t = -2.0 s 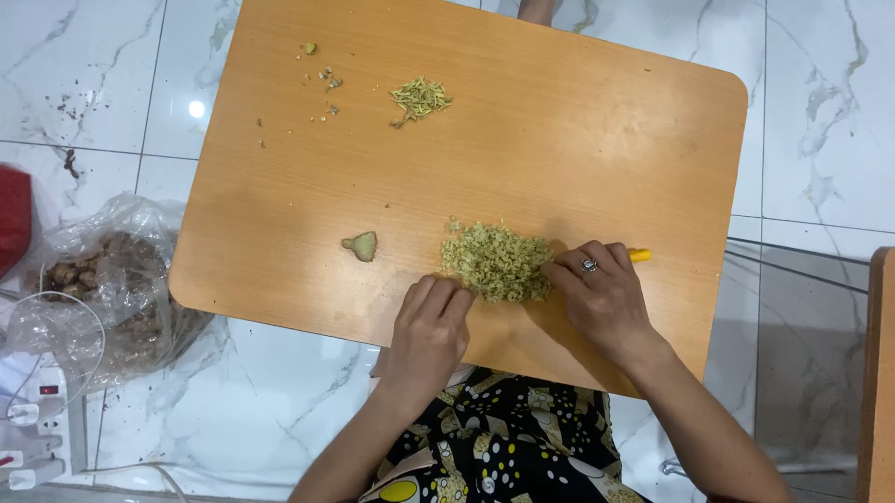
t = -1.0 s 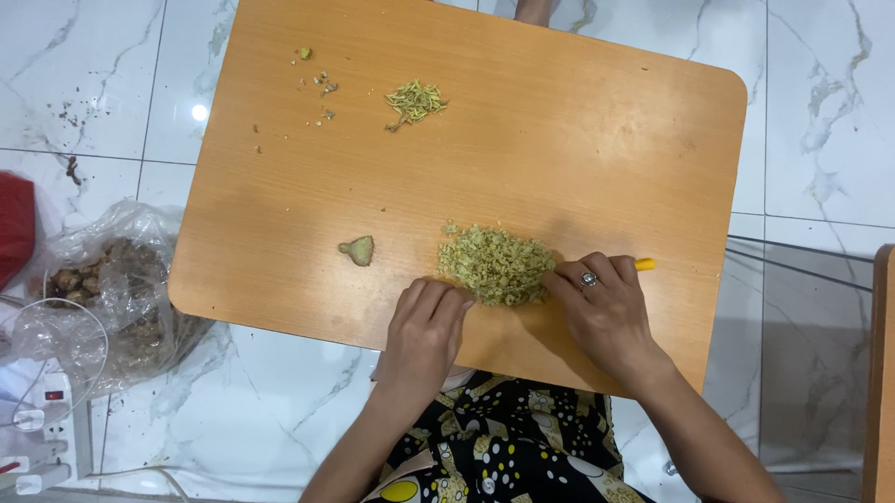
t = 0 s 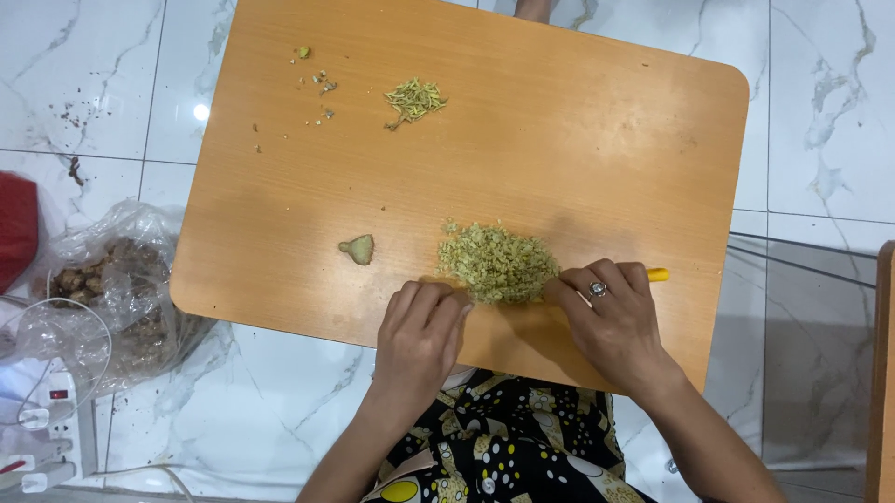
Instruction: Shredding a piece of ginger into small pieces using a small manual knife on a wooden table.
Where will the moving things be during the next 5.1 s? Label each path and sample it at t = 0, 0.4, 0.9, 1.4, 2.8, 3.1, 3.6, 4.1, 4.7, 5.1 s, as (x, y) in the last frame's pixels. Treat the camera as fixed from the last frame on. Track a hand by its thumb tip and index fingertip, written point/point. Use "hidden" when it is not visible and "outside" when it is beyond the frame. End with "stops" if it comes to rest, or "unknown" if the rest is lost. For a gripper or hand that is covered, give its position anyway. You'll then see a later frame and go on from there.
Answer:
right hand: (554, 295)/(549, 287) (564, 284)/(542, 288) (562, 281)/(538, 290) (568, 288)/(551, 298) (570, 291)/(550, 299) (569, 287)/(547, 296) (567, 284)/(549, 295) (576, 285)/(559, 297) (565, 292)/(547, 303) (564, 289)/(550, 300)

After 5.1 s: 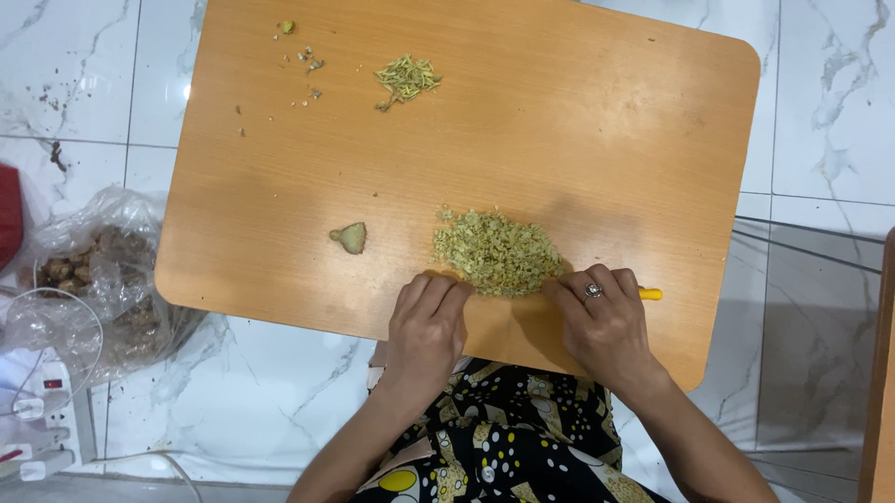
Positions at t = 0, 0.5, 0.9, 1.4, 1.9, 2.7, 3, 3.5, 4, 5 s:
left hand: (460, 288)/(476, 289) (461, 292)/(475, 290) (462, 290)/(475, 291) (463, 287)/(473, 290) (465, 282)/(477, 282) (462, 278)/(475, 282) (462, 280)/(476, 283) (483, 288)/(494, 289) stops
right hand: (565, 281)/(551, 292) (569, 286)/(553, 298) (563, 285)/(549, 296) (566, 289)/(549, 300) (565, 279)/(556, 286) (564, 274)/(550, 286) (566, 277)/(550, 286) (585, 279)/(574, 289) (585, 276)/(566, 282) (584, 274)/(567, 283)

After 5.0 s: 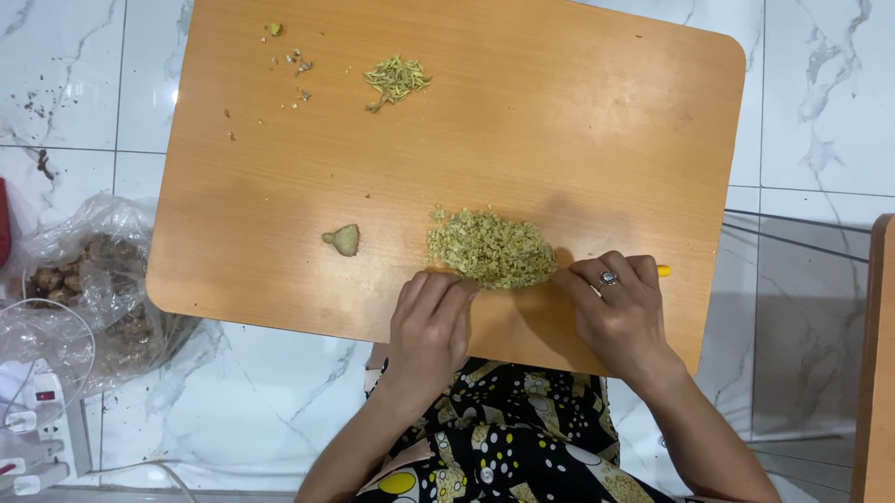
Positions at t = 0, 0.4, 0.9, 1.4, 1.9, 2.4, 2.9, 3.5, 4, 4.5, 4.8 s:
small knife with yellow handle: (565, 278) (560, 279) (558, 279) (552, 279) (546, 274) (547, 276) (544, 297) (518, 303) stops
left hand: (469, 282)/(480, 285) (467, 282)/(477, 285) (460, 283)/(476, 285) (452, 281)/(468, 278) (450, 276)/(462, 276) (448, 275)/(462, 279) (453, 280)/(461, 283) (433, 272)/(443, 269) (433, 273)/(442, 269) (433, 271)/(443, 269) (427, 278)/(440, 271)
right hand: (575, 270)/(558, 280) (568, 269)/(552, 279) (568, 276)/(554, 282) (564, 268)/(552, 283) (554, 263)/(539, 278) (559, 275)/(546, 287) (557, 287)/(542, 299) (532, 308)/(514, 296) stops

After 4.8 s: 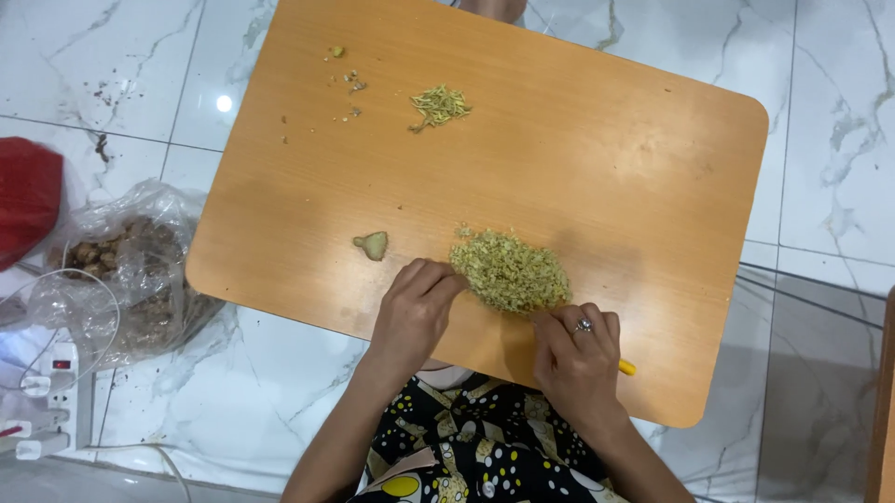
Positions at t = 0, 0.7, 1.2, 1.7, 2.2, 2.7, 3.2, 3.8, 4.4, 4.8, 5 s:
small knife with yellow handle: (543, 320) (588, 298) (590, 301) (583, 309) (588, 313) (598, 287) (619, 294) (606, 340) (578, 333) (560, 296) (556, 290)
left hand: (452, 287)/(465, 281) (491, 296)/(500, 300) (490, 296)/(501, 300) (483, 310)/(497, 302) (491, 313)/(502, 307) (504, 302)/(519, 292) (524, 308)/(537, 312) (576, 248)/(575, 251) (556, 241)/(552, 242) (503, 242)/(504, 246) (469, 262)/(476, 265)
right hand: (546, 323)/(534, 312) (593, 293)/(577, 301) (598, 295)/(579, 303) (587, 309)/(575, 303) (591, 316)/(577, 305) (604, 289)/(592, 275) (638, 280)/(620, 297) (613, 335)/(610, 321) (584, 327)/(583, 311) (559, 301)/(552, 301) (564, 282)/(550, 293)

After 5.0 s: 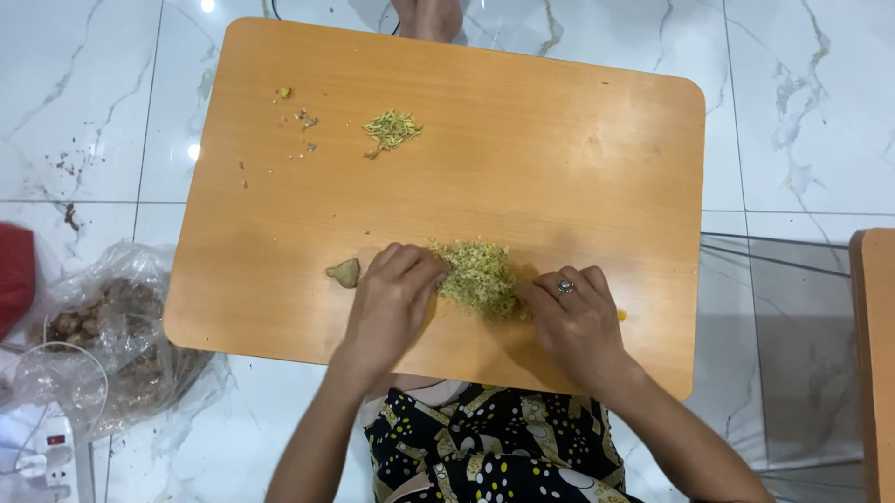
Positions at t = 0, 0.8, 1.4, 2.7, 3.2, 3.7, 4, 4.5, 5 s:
small knife with yellow handle: (526, 289) (528, 270) (512, 282) (501, 254) (477, 234) (476, 226) (506, 255) (504, 261) (495, 249)
left hand: (438, 273)/(446, 276) (428, 288)/(444, 283) (425, 300)/(437, 302) (420, 312)/(429, 289) (393, 277)/(409, 268) (397, 278)/(410, 267) (422, 310)/(428, 285) (422, 288)/(431, 288) (407, 286)/(422, 281)
right hand: (532, 280)/(521, 292) (538, 265)/(527, 283) (515, 268)/(502, 284) (498, 258)/(494, 253) (469, 229)/(481, 235) (464, 222)/(472, 228) (510, 255)/(498, 255) (503, 250)/(494, 263) (489, 241)/(485, 249)

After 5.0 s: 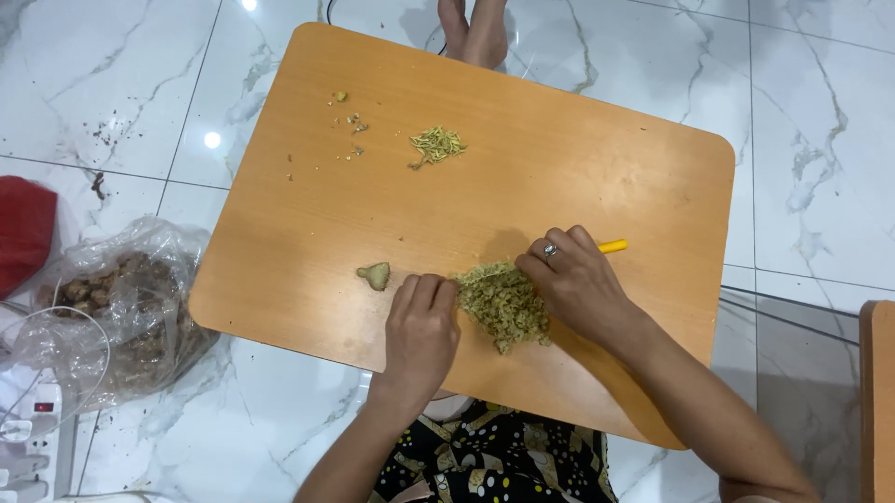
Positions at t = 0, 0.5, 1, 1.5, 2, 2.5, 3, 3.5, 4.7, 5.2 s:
small knife with yellow handle: (533, 267) (527, 264) (527, 260) (546, 278) (534, 271) (541, 272) (536, 273) (539, 270) (538, 271) (556, 284)
left hand: (442, 292)/(458, 289) (437, 291)/(454, 283) (441, 286)/(455, 281) (458, 306)/(470, 290) (448, 293)/(464, 290) (451, 296)/(468, 290) (453, 292)/(464, 291) (448, 291)/(462, 288) (450, 289)/(466, 291) (464, 303)/(479, 302)
right hand: (529, 258)/(524, 266) (530, 254)/(522, 266) (525, 256)/(515, 264) (537, 279)/(534, 276) (534, 266)/(524, 268) (539, 264)/(535, 275) (540, 267)/(526, 271) (542, 263)/(533, 272) (544, 264)/(534, 271) (558, 272)/(553, 288)

